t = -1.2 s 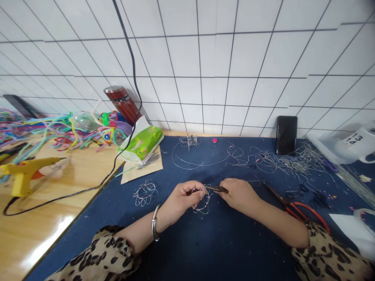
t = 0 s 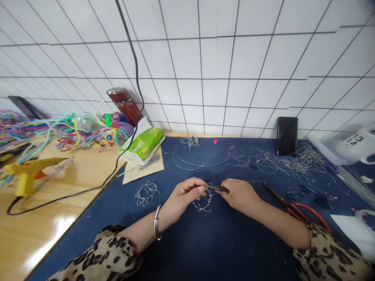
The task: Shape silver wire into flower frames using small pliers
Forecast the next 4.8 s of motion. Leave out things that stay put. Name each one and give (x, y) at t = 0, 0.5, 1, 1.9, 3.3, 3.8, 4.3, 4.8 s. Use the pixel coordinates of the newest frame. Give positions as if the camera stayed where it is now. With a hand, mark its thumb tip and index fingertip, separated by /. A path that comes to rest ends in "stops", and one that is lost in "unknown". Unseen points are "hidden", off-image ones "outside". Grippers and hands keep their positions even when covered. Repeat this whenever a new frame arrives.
right hand: (219, 190)/(224, 193) (220, 192)/(224, 194) (218, 192)/(224, 194) (225, 187)/(228, 188) stops

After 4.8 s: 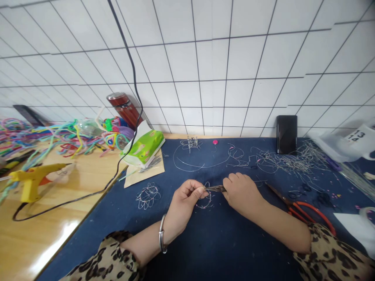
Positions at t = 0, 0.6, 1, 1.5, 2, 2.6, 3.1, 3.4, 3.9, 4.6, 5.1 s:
right hand: (226, 187)/(228, 189) (222, 191)/(227, 193) (222, 192)/(226, 194) (222, 191)/(226, 194) (221, 191)/(226, 194) (221, 191)/(226, 194) (221, 191)/(226, 194) (220, 192)/(225, 195) (216, 193)/(227, 199) (218, 191)/(225, 196) (218, 192)/(225, 196)

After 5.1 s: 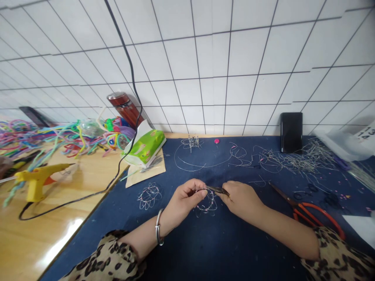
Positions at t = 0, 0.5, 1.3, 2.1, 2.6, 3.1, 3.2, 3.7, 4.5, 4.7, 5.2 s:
left hand: (206, 191)/(206, 192) (206, 192)/(207, 194) (205, 191)/(202, 195) (205, 193)/(203, 197) (206, 195)/(205, 199) (206, 194)/(204, 199) (206, 194)/(204, 199) (206, 193)/(203, 196) stops
right hand: (219, 192)/(227, 197) (219, 192)/(227, 197) (228, 187)/(231, 188) (228, 184)/(231, 189) (226, 184)/(232, 190) (225, 184)/(231, 190) (226, 184)/(232, 190) (224, 194)/(228, 196) (226, 190)/(229, 192) (226, 188)/(230, 191) (224, 192)/(228, 196)

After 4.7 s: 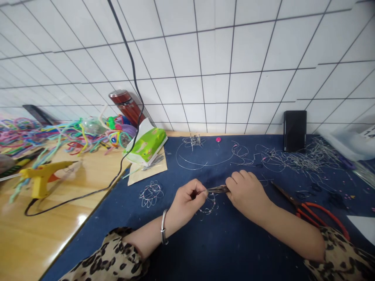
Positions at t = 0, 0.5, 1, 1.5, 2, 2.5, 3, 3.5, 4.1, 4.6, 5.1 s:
silver wire flower frame: (207, 202) (208, 201) (207, 203) (208, 199) (209, 199) (211, 196) (212, 194) (210, 194) (212, 199) (208, 203) (204, 202)
left hand: (206, 192)/(203, 197) (207, 191)/(205, 195) (206, 192)/(204, 197) (204, 189)/(202, 194) (206, 190)/(204, 195) (206, 188)/(205, 193) (205, 187)/(205, 191) (204, 184)/(202, 189) (210, 190)/(207, 195) (210, 191)/(212, 192) (212, 196)/(208, 192)
right hand: (228, 187)/(232, 190) (226, 191)/(230, 195) (224, 193)/(229, 197) (228, 187)/(231, 189) (228, 182)/(233, 186) (230, 180)/(234, 185) (229, 179)/(233, 185) (231, 181)/(234, 184) (230, 185)/(232, 188) (220, 192)/(230, 197) (221, 193)/(229, 198)

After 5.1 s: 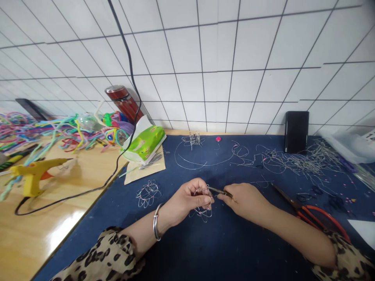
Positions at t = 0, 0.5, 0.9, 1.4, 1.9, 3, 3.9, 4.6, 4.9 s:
left hand: (211, 198)/(207, 194) (209, 194)/(207, 193) (208, 195)/(206, 196) (209, 196)/(206, 196) (207, 194)/(205, 194) (207, 193)/(205, 194) (209, 195)/(205, 186) stops
right hand: (221, 195)/(229, 200) (221, 195)/(231, 201) (222, 197)/(232, 203) (223, 197)/(231, 201) (227, 192)/(230, 195) (225, 193)/(229, 195) (228, 191)/(231, 195) (221, 198)/(229, 205) (220, 202)/(226, 213)

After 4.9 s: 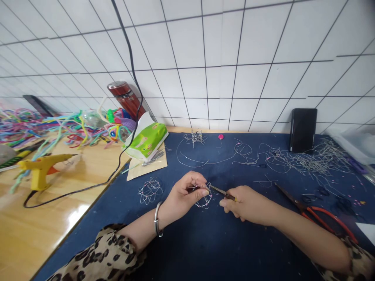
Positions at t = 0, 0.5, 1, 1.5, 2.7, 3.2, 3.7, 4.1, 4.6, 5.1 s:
left hand: (208, 191)/(205, 186) (208, 194)/(206, 194) (206, 193)/(203, 187) (208, 192)/(210, 187) (208, 192)/(209, 195) (210, 192)/(213, 191) (211, 194)/(212, 191) stops
right hand: (222, 201)/(228, 212) (221, 204)/(227, 215) (222, 199)/(229, 206) (223, 195)/(229, 199) (229, 190)/(231, 193) (229, 189)/(232, 192) (226, 190)/(229, 194) (227, 190)/(229, 194) (231, 184)/(234, 190) (232, 185)/(234, 189)

